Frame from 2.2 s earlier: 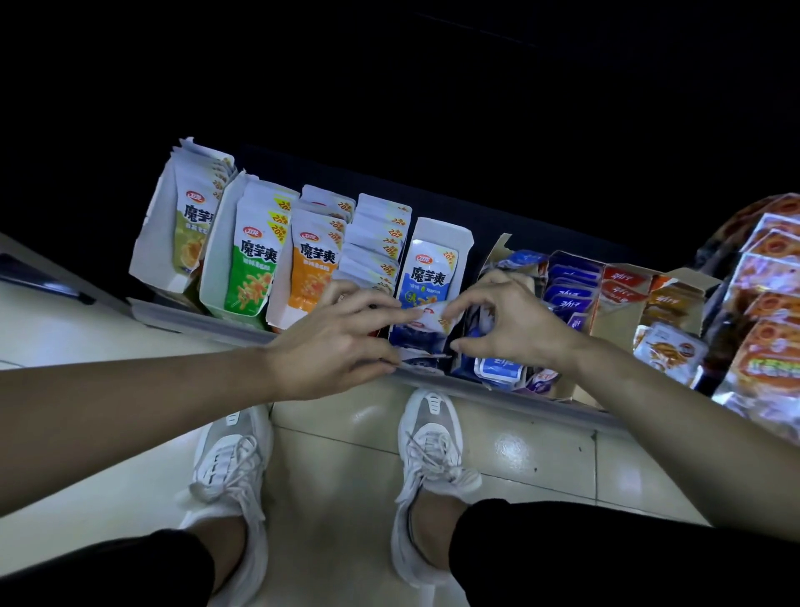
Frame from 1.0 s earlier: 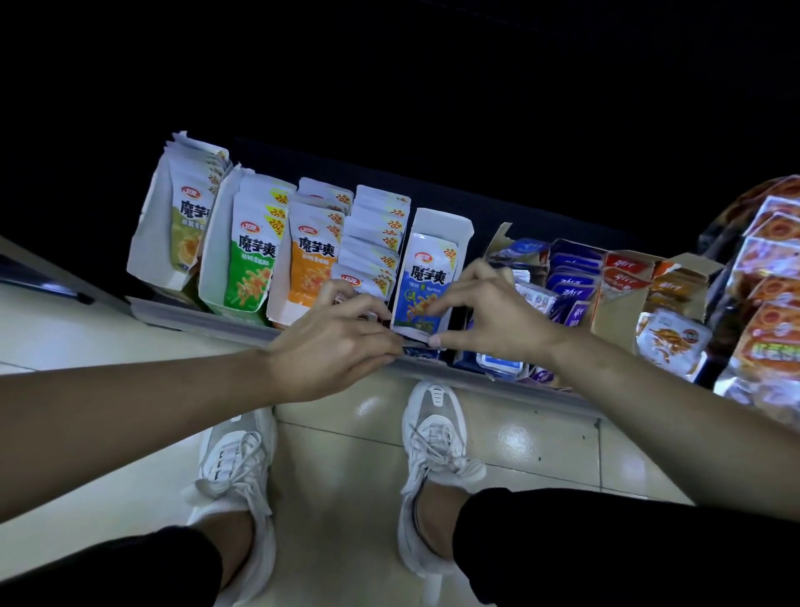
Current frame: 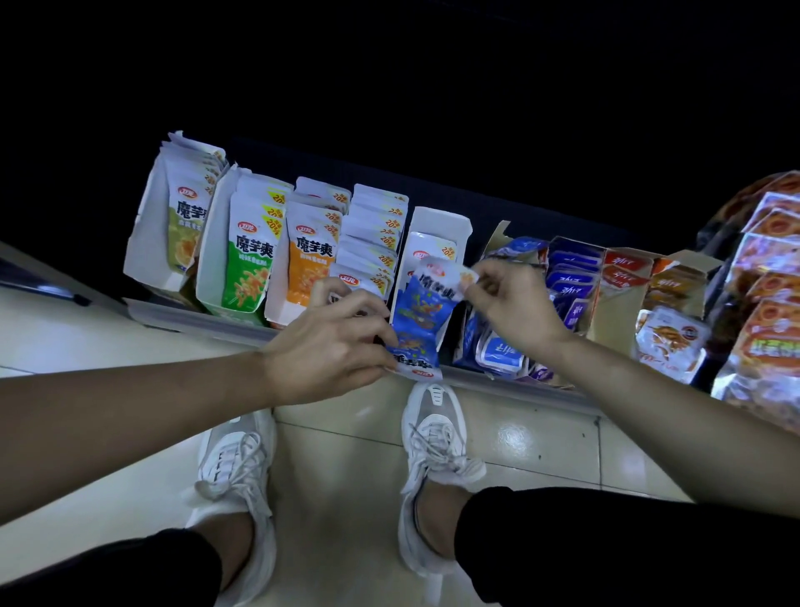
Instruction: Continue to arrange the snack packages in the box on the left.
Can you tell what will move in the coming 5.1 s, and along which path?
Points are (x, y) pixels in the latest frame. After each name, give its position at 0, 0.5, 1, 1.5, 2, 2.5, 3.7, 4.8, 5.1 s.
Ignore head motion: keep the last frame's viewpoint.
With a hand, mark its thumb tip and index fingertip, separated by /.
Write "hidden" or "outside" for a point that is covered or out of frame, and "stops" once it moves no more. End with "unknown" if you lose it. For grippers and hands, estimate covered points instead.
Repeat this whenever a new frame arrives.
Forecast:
blue konjac snack packet: (416, 355) (426, 339) (411, 259) (440, 252) (421, 309) (420, 307) (422, 284) hidden hidden
left hand: (396, 358)/(396, 362) (407, 326)/(402, 327) (380, 231)/(389, 230) (424, 228)/(404, 186) (401, 283)/(397, 280) (406, 297)/(403, 258) (400, 356)/(397, 355) (411, 325)/(413, 317) (406, 337)/(410, 334)
right hand: (463, 283)/(464, 292) (460, 279)/(459, 286) (472, 274)/(462, 269) (437, 264)/(439, 257) (441, 297)/(441, 287) (416, 286)/(439, 258) (430, 271)/(436, 241) (435, 277)/(431, 259) (430, 260)/(428, 218)

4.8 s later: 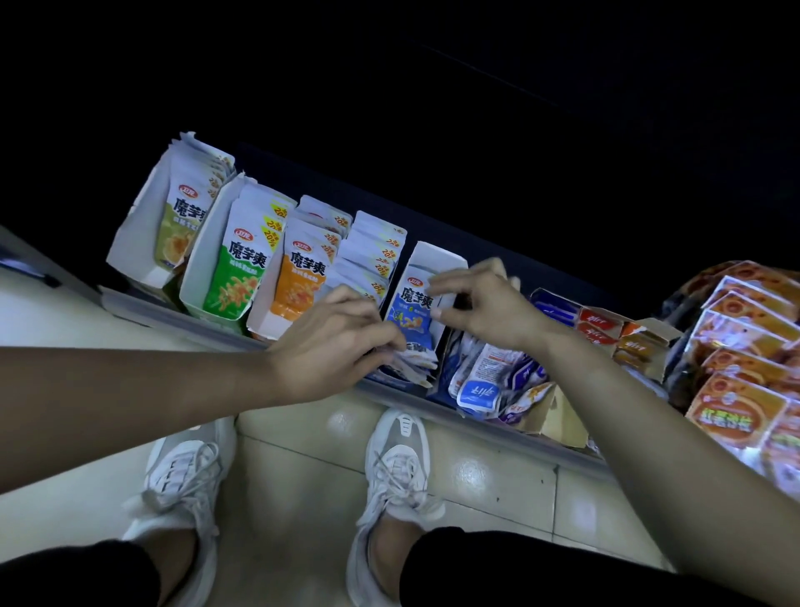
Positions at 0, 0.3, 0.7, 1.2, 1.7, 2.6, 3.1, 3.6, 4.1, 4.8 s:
bunch of blue konjac snack packets: (410, 360) (405, 358) (403, 355) (407, 361) (412, 353) (411, 348) (418, 354) (413, 347) (404, 344) (404, 340)
left hand: (394, 355)/(396, 348) (387, 366)/(391, 364) (384, 367)/(389, 365) (392, 350)/(392, 347) (399, 354)/(400, 354) (393, 347)/(390, 351) (407, 338)/(408, 331) (396, 340)/(391, 338) (386, 341)/(383, 345) (382, 344)/(383, 346)
right hand: (422, 311)/(420, 292) (419, 293)/(422, 252) (426, 280)/(429, 277) (429, 307)/(430, 310) (432, 300)/(442, 278) (447, 284)/(441, 297) (438, 351)/(437, 355) (441, 299)/(442, 273) (430, 292)/(426, 280) (422, 303)/(411, 270)

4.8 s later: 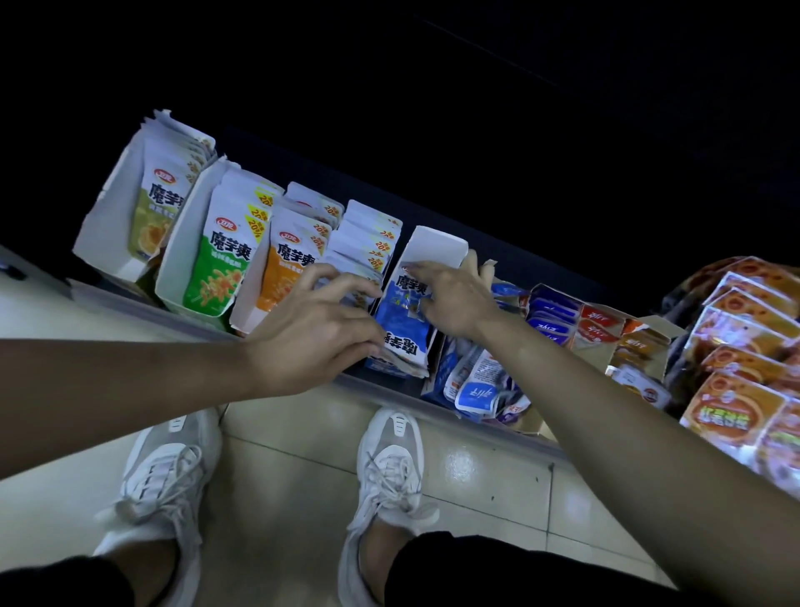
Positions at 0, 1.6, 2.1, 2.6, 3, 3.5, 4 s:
white cardboard display box: (415, 297) (420, 289) (428, 288) (427, 286) (427, 286) (427, 286) (449, 278)
bunch of blue konjac snack packets: (400, 340) (402, 332) (409, 329) (415, 327) (412, 330) (411, 321) (440, 289)
right hand: (419, 299)/(407, 264) (405, 286)/(396, 259) (424, 287)/(422, 283) (447, 277)/(429, 270) (445, 306)/(430, 269) (432, 308)/(426, 306) (470, 264)/(470, 275)

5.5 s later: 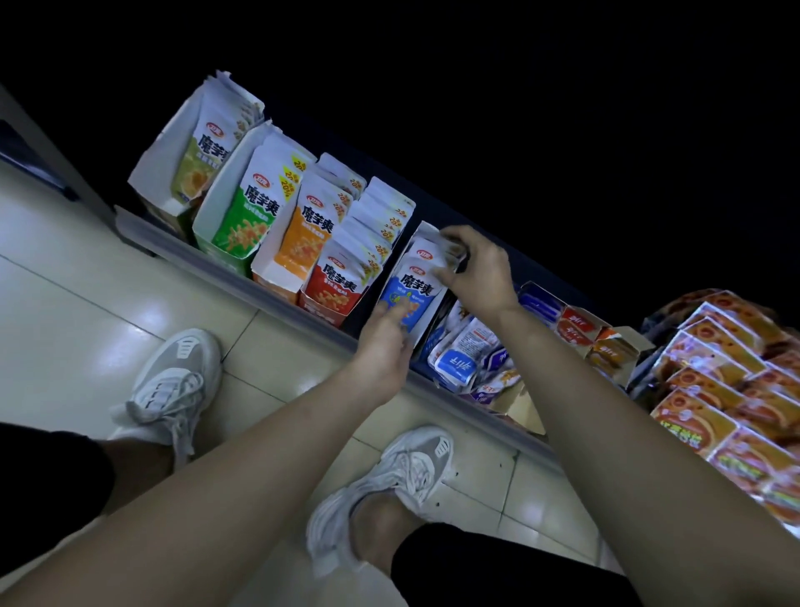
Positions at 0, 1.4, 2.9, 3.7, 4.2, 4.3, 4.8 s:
left hand: (412, 303)/(414, 301) (394, 281)/(410, 284) (390, 286)/(397, 291) (418, 278)/(426, 261) (424, 267)/(432, 245) (425, 267)/(428, 249) (417, 259)/(421, 254)
right hand: (435, 271)/(445, 238) (422, 286)/(430, 238) (458, 268)/(459, 261) (457, 279)/(456, 260) (452, 276)/(451, 263) (453, 275)/(451, 263) (466, 258)/(458, 250)

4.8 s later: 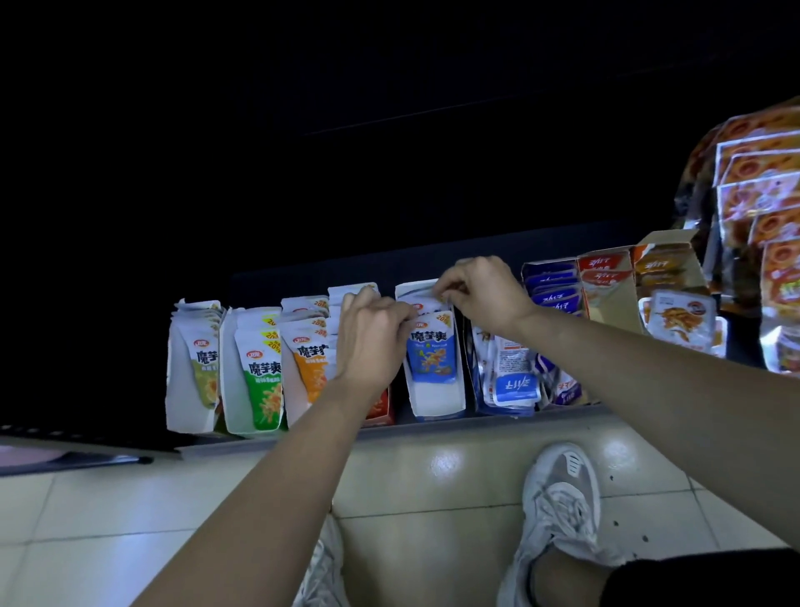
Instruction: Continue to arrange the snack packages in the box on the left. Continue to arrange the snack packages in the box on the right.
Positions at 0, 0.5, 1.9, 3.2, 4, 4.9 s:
bunch of blue konjac snack packets: (431, 344) (433, 354) (411, 327) stops
purple fish snack packet: hidden (559, 391) (577, 379) (568, 368) stops
left hand: (408, 322)/(408, 315) (412, 325)/(409, 305) (516, 359)/(507, 298) (548, 316)/(554, 303) (548, 296)/(555, 269) (512, 339)/(495, 291)
right hand: (447, 290)/(436, 289) (447, 330)/(433, 293) (559, 361)/(572, 330) (574, 354)/(584, 311) (576, 354)/(583, 305) (568, 354)/(576, 302)

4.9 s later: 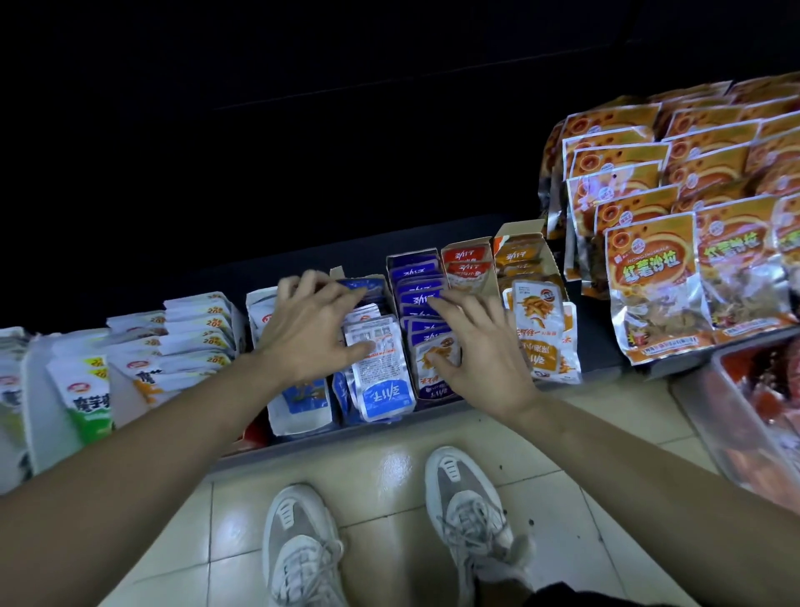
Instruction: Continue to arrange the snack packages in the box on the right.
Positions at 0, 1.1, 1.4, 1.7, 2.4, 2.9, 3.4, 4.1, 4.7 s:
blue fish snack packet: (380, 373) (380, 373) (380, 373) (379, 373) (336, 299) (369, 310) (351, 321) (347, 309) (317, 308)
blue fish snack packet: hidden hidden hidden hidden (354, 341) (405, 370) (381, 344) (383, 344) (340, 338)
blue fish snack packet: hidden hidden hidden hidden hidden (415, 385) (392, 423) (435, 401) (417, 355)
left hand: (372, 343)/(360, 293) (401, 310)/(412, 301) (388, 329)/(382, 292) (380, 376)/(363, 308) (325, 300)/(320, 295) (375, 378)/(394, 351) (374, 312)/(351, 305) (339, 306)/(357, 314) (330, 319)/(332, 316)
right hand: (431, 352)/(433, 298) (453, 298)/(434, 291) (451, 342)/(449, 291) (433, 351)/(429, 302) (389, 285)/(374, 307) (391, 337)/(386, 295) (378, 360)/(370, 321) (417, 339)/(409, 319) (403, 320)/(407, 273)

